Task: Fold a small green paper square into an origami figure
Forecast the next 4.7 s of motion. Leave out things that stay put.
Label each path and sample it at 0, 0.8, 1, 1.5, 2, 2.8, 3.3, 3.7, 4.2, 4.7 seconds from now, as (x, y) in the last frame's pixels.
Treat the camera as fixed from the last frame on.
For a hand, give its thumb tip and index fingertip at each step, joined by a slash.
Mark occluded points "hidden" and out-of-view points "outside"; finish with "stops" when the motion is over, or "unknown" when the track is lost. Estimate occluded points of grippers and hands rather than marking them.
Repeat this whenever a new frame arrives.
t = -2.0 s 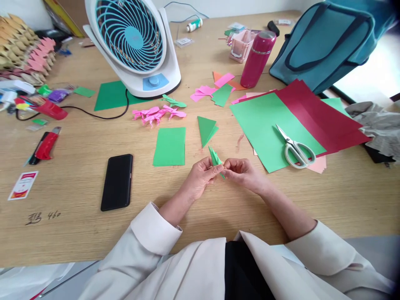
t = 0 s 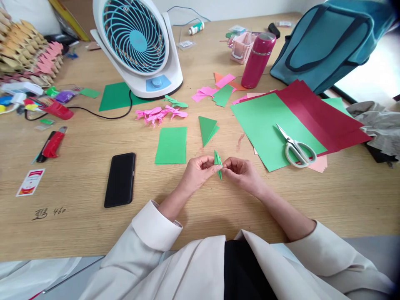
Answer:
small folded green paper figure: (218, 163) (216, 161) (217, 162) (215, 162) (214, 162) (211, 161) (208, 157) (217, 149) (226, 152) (231, 153)
white-handled scissors: (294, 146) (294, 146) (294, 146) (294, 146) (294, 146) (294, 146) (294, 146) (297, 145) (257, 143) (262, 140)
left hand: (225, 167)/(219, 167) (222, 165)/(212, 170) (224, 167)/(212, 171) (223, 169)/(218, 172) (220, 167)/(216, 169) (219, 167)/(215, 168) (219, 159)/(210, 161) (228, 149)/(214, 153) (236, 157)/(222, 161) (239, 156)/(230, 158)
right hand: (219, 169)/(223, 173) (217, 173)/(222, 176) (216, 174)/(224, 177) (215, 175)/(223, 178) (216, 175)/(225, 178) (217, 175)/(225, 180) (276, 148)/(273, 149) (292, 152)/(297, 150) (234, 161)/(237, 158) (234, 159)/(240, 159)

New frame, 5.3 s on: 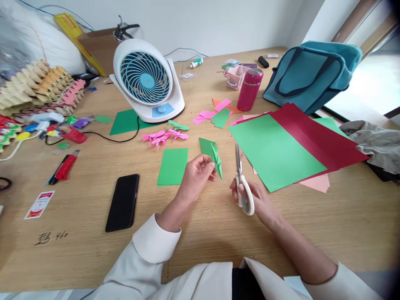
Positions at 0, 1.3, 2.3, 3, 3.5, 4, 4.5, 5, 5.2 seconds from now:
small folded green paper figure: (217, 162) (205, 157) (204, 157) (205, 157) (205, 156) (207, 157) stops
white-handled scissors: (242, 183) (222, 201) (224, 200) (223, 201) (225, 199) stops
left hand: (218, 164)/(213, 168) (205, 161)/(203, 164) (206, 161)/(202, 164) (207, 162)/(203, 165) (209, 163)/(204, 166) (208, 162)/(203, 166) (209, 163)/(203, 166) (210, 157)/(208, 163) (210, 157)/(205, 165)
right hand: (233, 186)/(232, 191) (223, 204)/(230, 215) (223, 204)/(234, 216) stops

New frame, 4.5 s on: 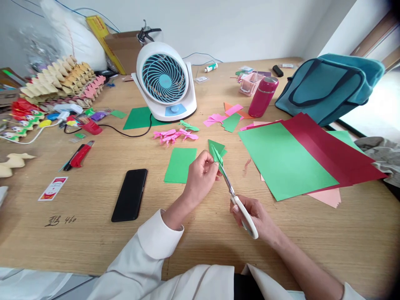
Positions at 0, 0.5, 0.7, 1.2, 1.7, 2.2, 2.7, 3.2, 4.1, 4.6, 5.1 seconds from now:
small folded green paper figure: (217, 157) (220, 158) (220, 159) (218, 159) (218, 160) (218, 159) (211, 157) (225, 184) (228, 187) (225, 188) (230, 192)
white-handled scissors: (236, 201) (237, 200) (236, 201) (236, 201) (236, 200) (236, 200) (265, 191) (303, 187) (305, 190) stops
left hand: (219, 164)/(213, 167) (221, 159)/(218, 165) (220, 159)/(215, 166) (220, 159)/(214, 166) (220, 159)/(213, 166) (219, 159)/(213, 166) (215, 156)/(207, 161) (228, 183)/(220, 184) (228, 191)/(223, 192) (229, 194)/(225, 196) (230, 199)/(226, 201)
right hand: (230, 205)/(238, 217) (230, 205)/(239, 217) (230, 206)/(239, 217) (231, 206)/(238, 217) (229, 206)/(239, 217) (229, 206)/(241, 217) (264, 196)/(272, 202) (292, 188)/(292, 187) (221, 200)/(231, 207) (220, 202)/(231, 209) (232, 197)/(235, 194)

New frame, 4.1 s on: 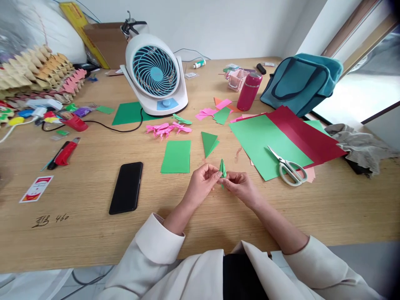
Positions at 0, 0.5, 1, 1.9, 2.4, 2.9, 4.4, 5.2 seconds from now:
small folded green paper figure: (223, 170) (220, 172) (224, 175) (226, 177) (225, 177) (228, 178) (233, 192) (231, 194)
left hand: (223, 173)/(218, 176) (223, 177)/(221, 179) (225, 181)/(222, 183) (220, 178)/(224, 179) (223, 179)/(223, 176) (225, 178)/(222, 181) (227, 195)/(228, 194) (227, 196)/(225, 200)
right hand: (217, 181)/(226, 188) (216, 185)/(226, 191) (227, 177)/(229, 177) (228, 178)/(232, 178) (227, 176)/(231, 178) (226, 176)/(229, 178) (238, 190)/(242, 195) (237, 190)/(244, 198)

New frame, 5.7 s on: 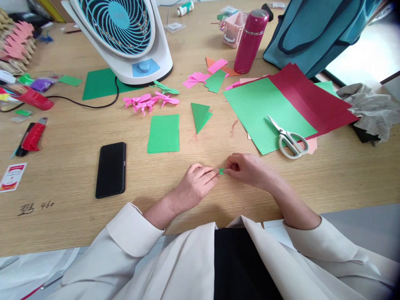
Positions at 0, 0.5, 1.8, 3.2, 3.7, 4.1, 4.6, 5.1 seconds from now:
right hand: (228, 170)/(231, 172) (226, 170)/(232, 172) (228, 170)/(228, 174) (225, 173)/(223, 177) (224, 174)/(222, 177) (223, 174)/(222, 177) (225, 175)/(224, 178) (227, 184)/(223, 185)

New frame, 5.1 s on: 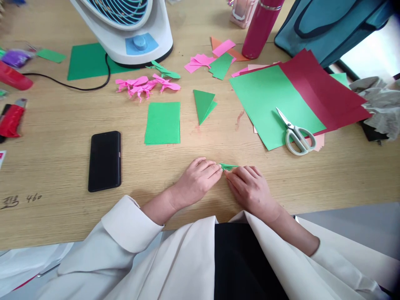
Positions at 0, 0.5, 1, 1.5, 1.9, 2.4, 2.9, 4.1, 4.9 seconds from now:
small folded green paper figure: (225, 167) (227, 167) (227, 167) (228, 167) (228, 167) (228, 168) (224, 169) (233, 170) (233, 164)
left hand: (216, 176)/(222, 172) (216, 176)/(225, 170) (215, 176)/(225, 171) (218, 176)/(225, 170) (216, 178)/(226, 170) (217, 179)/(226, 170) (221, 171)/(223, 168) (240, 171)/(227, 168) (225, 161)/(226, 156)
right hand: (230, 180)/(226, 180) (230, 183)/(224, 176) (232, 182)/(226, 179) (232, 182)/(226, 178) (230, 183)/(225, 173) (223, 192)/(221, 182) (249, 184)/(241, 180) (236, 166)/(237, 171) (230, 172)/(235, 172)

